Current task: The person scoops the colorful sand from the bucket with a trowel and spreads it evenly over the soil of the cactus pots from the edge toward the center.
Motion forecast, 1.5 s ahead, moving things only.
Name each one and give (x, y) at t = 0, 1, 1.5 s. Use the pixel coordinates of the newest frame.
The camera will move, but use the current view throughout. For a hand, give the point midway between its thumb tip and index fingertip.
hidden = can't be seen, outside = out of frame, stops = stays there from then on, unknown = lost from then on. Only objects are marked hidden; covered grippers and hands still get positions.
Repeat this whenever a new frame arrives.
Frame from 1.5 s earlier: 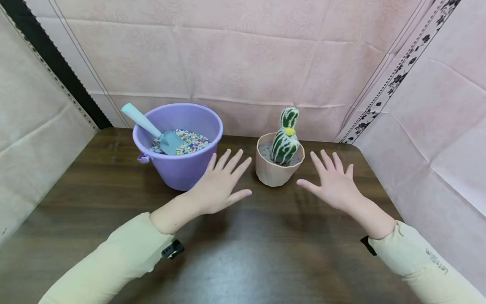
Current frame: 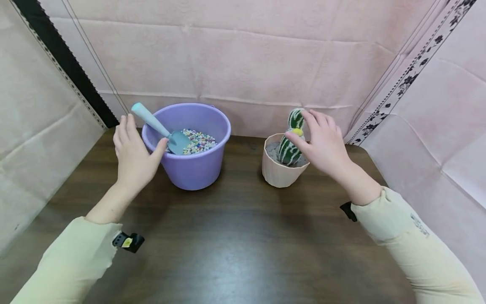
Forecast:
right hand: (291, 121) (217, 101) (174, 101)

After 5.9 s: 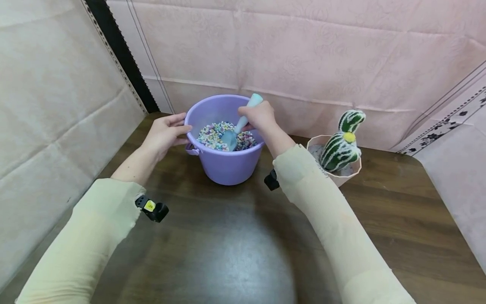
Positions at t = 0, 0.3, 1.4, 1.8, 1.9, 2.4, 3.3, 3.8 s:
light blue trowel: (240, 127) (235, 125) (232, 117) (235, 114) (237, 113) (244, 110) (271, 104) (287, 99)
right hand: (245, 112) (242, 112) (247, 103) (251, 101) (253, 101) (259, 100) (289, 94) (307, 90)

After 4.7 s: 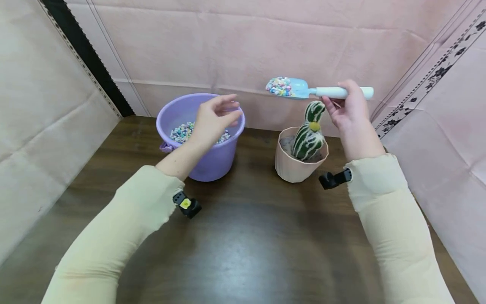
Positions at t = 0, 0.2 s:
light blue trowel: (318, 91) (332, 93)
left hand: (238, 104) (259, 111)
right hand: (337, 85) (352, 87)

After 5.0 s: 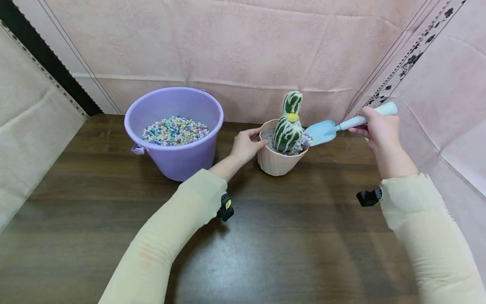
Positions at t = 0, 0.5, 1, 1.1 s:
light blue trowel: (345, 125) (348, 123) (370, 97) (375, 92)
left hand: (263, 134) (263, 134) (262, 112) (260, 106)

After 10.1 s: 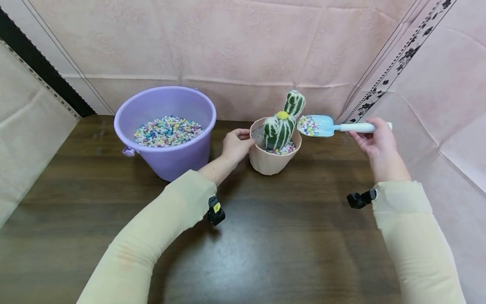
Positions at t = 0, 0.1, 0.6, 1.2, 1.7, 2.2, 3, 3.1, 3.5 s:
light blue trowel: (343, 127) (341, 128) (337, 128) (334, 123) (334, 118) (328, 112) (344, 105) (357, 99) (365, 72)
left hand: (252, 136) (250, 134) (249, 132) (249, 132) (249, 132) (249, 132) (246, 115) (246, 104) (200, 70)
right hand: (363, 119) (361, 119) (357, 114) (355, 108) (355, 101) (345, 97) (367, 89) (383, 83) (403, 63)

